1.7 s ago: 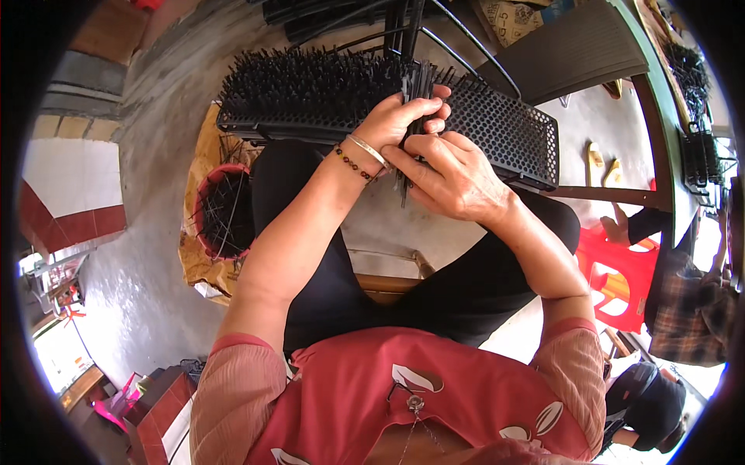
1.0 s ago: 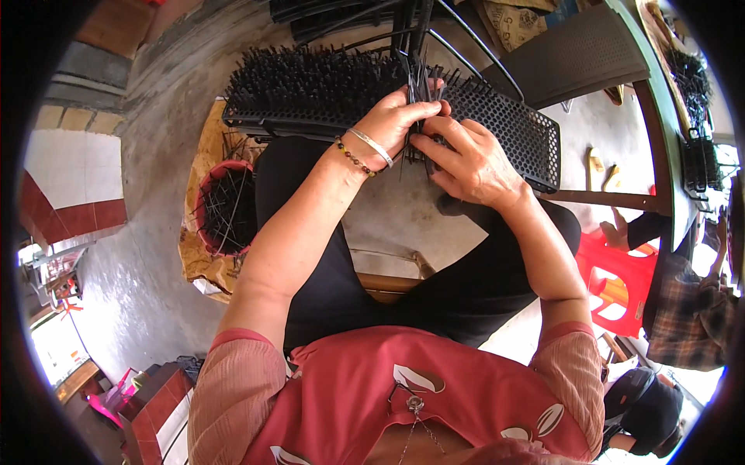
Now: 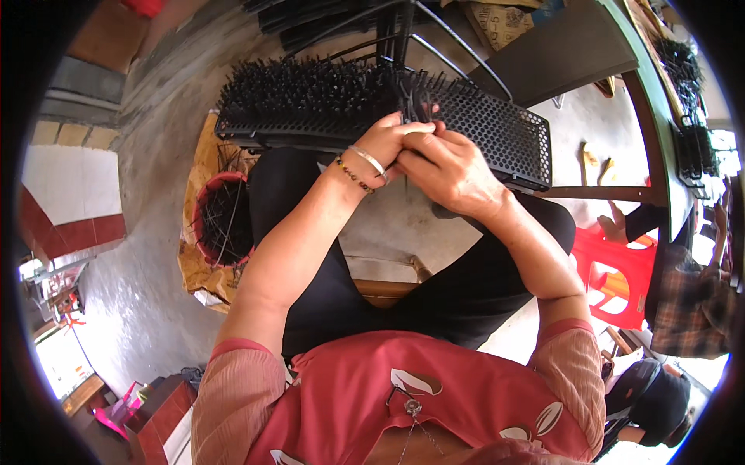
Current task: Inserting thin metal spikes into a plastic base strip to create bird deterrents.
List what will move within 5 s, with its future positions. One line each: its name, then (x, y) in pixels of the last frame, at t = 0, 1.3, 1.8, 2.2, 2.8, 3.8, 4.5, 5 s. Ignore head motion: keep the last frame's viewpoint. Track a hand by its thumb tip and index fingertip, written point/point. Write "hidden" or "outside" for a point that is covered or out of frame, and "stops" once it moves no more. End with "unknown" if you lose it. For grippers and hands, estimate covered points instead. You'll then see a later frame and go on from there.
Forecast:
bundle of thin black spikes: (414, 112) (442, 177) (437, 172) (436, 170) (439, 167) stops
left hand: (428, 120)/(432, 122) (459, 175)/(467, 179) (456, 171)/(456, 178) (452, 166)/(454, 176) (453, 166)/(461, 175) stops
right hand: (417, 173)/(411, 160) (537, 82)/(552, 63) (507, 82)/(521, 64) (501, 86)/(512, 70) (495, 90)/(499, 86) (540, 80)/(535, 79) (528, 80)/(531, 78) (512, 85)/(515, 84)

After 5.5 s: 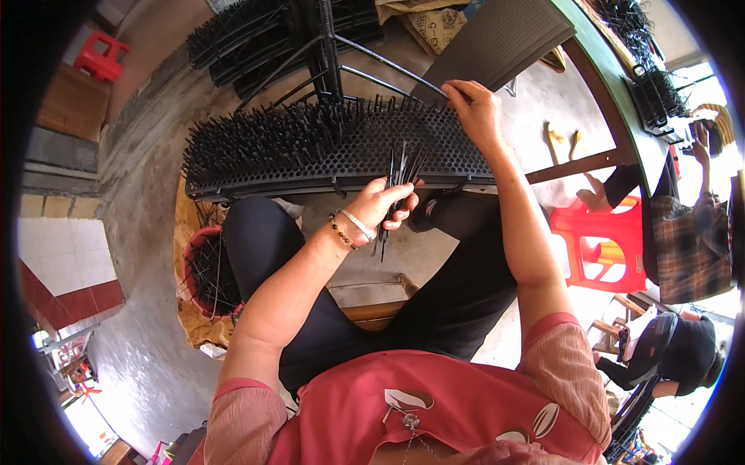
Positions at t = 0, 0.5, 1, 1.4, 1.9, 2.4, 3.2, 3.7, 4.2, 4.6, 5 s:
left hand: (411, 186)/(420, 188) (409, 176)/(420, 176) (405, 168)/(418, 169) (399, 166)/(413, 169) unknown
right hand: (446, 90)/(447, 87) (436, 114)/(439, 122) (423, 125)/(420, 135) (479, 81)/(471, 84) (476, 82)/(476, 80) (462, 93)/(463, 89) (461, 93)/(462, 91) (463, 91)/(463, 88) (456, 95)/(460, 95) (456, 95)/(448, 100) (490, 79)/(491, 78)

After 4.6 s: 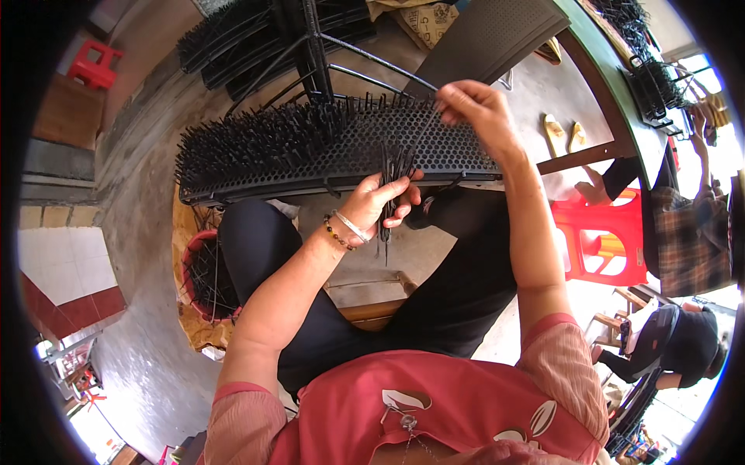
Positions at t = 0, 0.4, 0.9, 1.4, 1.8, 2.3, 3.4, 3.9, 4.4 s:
bundle of thin black spikes: (393, 186) (391, 198) (390, 195) (387, 188) (390, 187) (365, 154) (402, 197) stops
left hand: (405, 179)/(420, 180) (409, 182)/(419, 191) (408, 179)/(419, 188) (405, 171)/(417, 181) (411, 182)/(418, 179) (375, 137)/(387, 137) (419, 191)/(429, 195) stops
right hand: (448, 90)/(440, 96) (482, 73)/(483, 72) (476, 77)/(478, 76) (467, 88)/(471, 83) (461, 89)/(463, 83) (416, 172)/(402, 158) (481, 82)/(484, 79) (479, 83)/(483, 82) (473, 90)/(477, 87)

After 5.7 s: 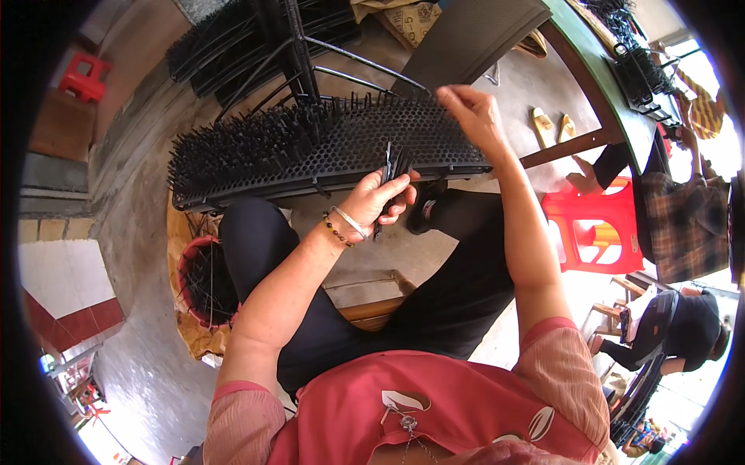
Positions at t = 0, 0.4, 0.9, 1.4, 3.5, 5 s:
left hand: (406, 178)/(415, 180) (407, 180)/(417, 178) (411, 187)/(422, 193) (407, 186)/(417, 190) (407, 180)/(420, 182) (407, 182)/(419, 182)
right hand: (448, 90)/(450, 87) (415, 126)/(409, 132) (477, 77)/(484, 66) (463, 89)/(468, 78) (487, 75)/(485, 76) (472, 90)/(472, 83)

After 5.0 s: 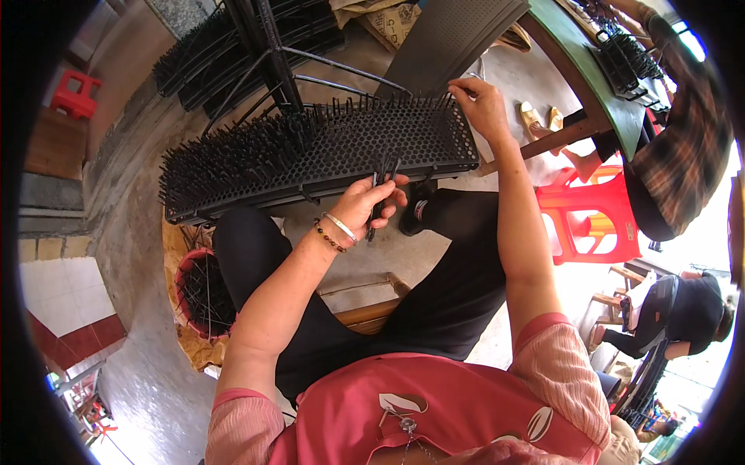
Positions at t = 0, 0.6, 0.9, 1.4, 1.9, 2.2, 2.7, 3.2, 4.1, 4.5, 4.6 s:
bundle of thin black spikes: (380, 195) (373, 185) (368, 186) (348, 185) (338, 188) (348, 194) stops
small bunch of thin black spikes: hidden (383, 157) (382, 146) (361, 137) (354, 115) (342, 93) (334, 99) stops
left hand: (392, 184)/(404, 183) (382, 169)/(399, 167) (375, 166)/(392, 164) (354, 167)/(371, 165) (344, 169)/(365, 167) (354, 174)/(375, 175) stops
right hand: (453, 88)/(454, 80) (384, 143)/(386, 155) (386, 122)/(384, 132) (363, 111)/(359, 120) (360, 85)/(356, 90) (348, 68)/(348, 67) (336, 82)/(338, 78) (334, 86)/(336, 79) (335, 86)/(339, 80) (331, 94)/(332, 82) (330, 96)/(328, 80)

